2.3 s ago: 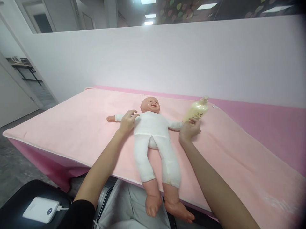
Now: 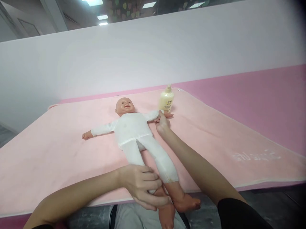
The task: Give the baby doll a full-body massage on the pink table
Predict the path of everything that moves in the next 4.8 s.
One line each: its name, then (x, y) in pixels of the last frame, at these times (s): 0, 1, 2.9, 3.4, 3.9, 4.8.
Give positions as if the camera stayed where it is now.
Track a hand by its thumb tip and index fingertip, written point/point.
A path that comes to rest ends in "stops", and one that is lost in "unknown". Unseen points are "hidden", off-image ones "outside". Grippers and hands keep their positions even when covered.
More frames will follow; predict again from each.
left hand: (159, 215)/(166, 199) (149, 203)/(175, 201) unknown
right hand: (159, 111)/(161, 115) (157, 114)/(159, 115) (159, 112)/(163, 107) (151, 112)/(153, 107) (154, 111)/(158, 106) (158, 111)/(160, 107)

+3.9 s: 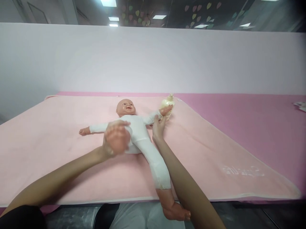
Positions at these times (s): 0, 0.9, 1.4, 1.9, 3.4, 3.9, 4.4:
right hand: (155, 117)/(159, 112) (158, 116)/(160, 114) (151, 117)/(153, 111) (156, 116)/(159, 112) (163, 118)/(161, 117) (139, 121)/(141, 114) unknown

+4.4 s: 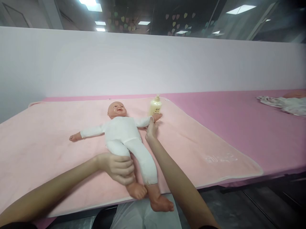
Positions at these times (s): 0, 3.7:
left hand: (131, 180)/(130, 181) (129, 179)/(134, 161)

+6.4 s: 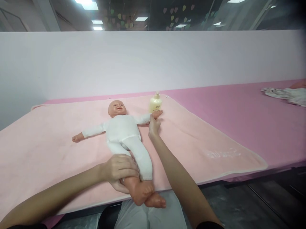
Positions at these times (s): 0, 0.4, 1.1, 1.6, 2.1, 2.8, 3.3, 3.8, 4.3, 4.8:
left hand: (135, 200)/(142, 178) (132, 205)/(139, 186) (116, 144)/(121, 147) (110, 137)/(112, 138) (102, 133)/(103, 135) (104, 128)/(96, 121) (97, 122)/(88, 121) (104, 128)/(107, 117) (96, 125)/(84, 118) (102, 127)/(100, 115)
right hand: (152, 115)/(151, 116) (152, 115)/(151, 116) (149, 117)/(148, 119) (143, 138)/(140, 137) (137, 192)/(138, 167) (145, 176)/(143, 157) (158, 178)/(162, 154) (132, 125)/(130, 117) (153, 173)/(158, 165) (135, 154)/(136, 146)

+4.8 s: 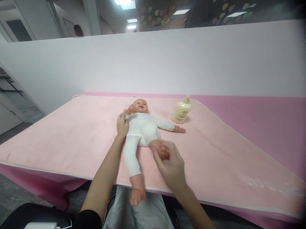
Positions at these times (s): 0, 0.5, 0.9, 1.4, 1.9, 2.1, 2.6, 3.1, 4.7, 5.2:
left hand: (126, 120)/(125, 109) (124, 121)/(126, 110) (122, 119)/(118, 110) (123, 121)/(124, 110) unknown
right hand: (156, 150)/(158, 143) (166, 136)/(170, 131) (166, 150)/(170, 145) (169, 133)/(172, 131) (171, 164)/(172, 161) (174, 177)/(175, 178) (151, 123)/(154, 124) (180, 175)/(182, 174) (151, 130)/(153, 132) (172, 177)/(169, 179)

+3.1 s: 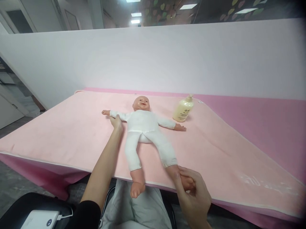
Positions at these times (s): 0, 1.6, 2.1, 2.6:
right hand: (179, 170)/(181, 170) (152, 126)/(154, 129) (171, 172)/(168, 174) (206, 150)/(200, 150)

